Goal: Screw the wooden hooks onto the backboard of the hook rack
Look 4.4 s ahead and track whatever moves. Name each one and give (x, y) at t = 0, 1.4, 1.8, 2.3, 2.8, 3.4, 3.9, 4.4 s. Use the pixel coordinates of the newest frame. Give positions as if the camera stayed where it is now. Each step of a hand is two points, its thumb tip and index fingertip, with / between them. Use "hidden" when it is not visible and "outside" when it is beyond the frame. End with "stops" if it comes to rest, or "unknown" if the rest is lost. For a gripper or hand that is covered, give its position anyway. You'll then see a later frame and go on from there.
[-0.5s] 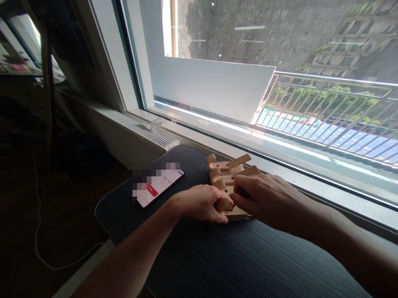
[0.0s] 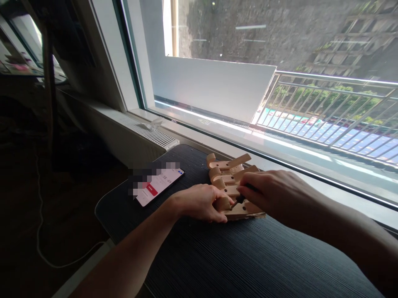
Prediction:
black-handled screwdriver: (241, 199) (240, 199) (242, 200) (265, 198) (260, 195) (254, 193) (253, 198) (259, 194)
left hand: (225, 224)/(227, 212) (225, 222)/(219, 215) (225, 223)/(220, 217) (225, 222)/(232, 207) (226, 221)/(233, 209) (227, 223)/(231, 208) (252, 212)/(254, 199) (249, 211)/(244, 203)
right hand: (242, 186)/(252, 198) (244, 197)/(248, 204) (244, 195)/(247, 200) (267, 187)/(276, 198) unknown

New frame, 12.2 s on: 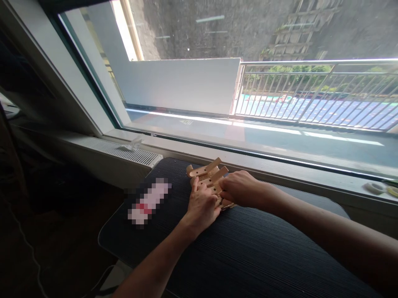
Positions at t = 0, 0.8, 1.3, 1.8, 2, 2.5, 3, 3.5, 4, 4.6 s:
wooden hook rack: (211, 185) (215, 187) (221, 198) (225, 212) (223, 210) (226, 211) (226, 213) (227, 215) (227, 216) (224, 211)
black-handled screwdriver: (224, 196) (262, 192) (266, 231) (266, 231) (266, 232) (253, 183) (242, 180) (273, 186) (255, 189) (268, 211)
left hand: (221, 207)/(217, 207) (223, 208)/(221, 194) (191, 177)/(194, 178) (205, 193)/(199, 181) (208, 195)/(202, 184) (209, 195)/(207, 191) (210, 195)/(207, 192) (214, 186)/(212, 178) (226, 251)/(225, 248) (222, 249)/(222, 235)
right hand: (223, 191)/(228, 195) (269, 177)/(266, 186) (248, 198)/(246, 192) (259, 217)/(250, 212) (251, 230)/(252, 229) (243, 184)/(239, 179) (234, 184)/(229, 181) (255, 178)/(247, 171) (243, 189)/(242, 191) (255, 217)/(251, 214)

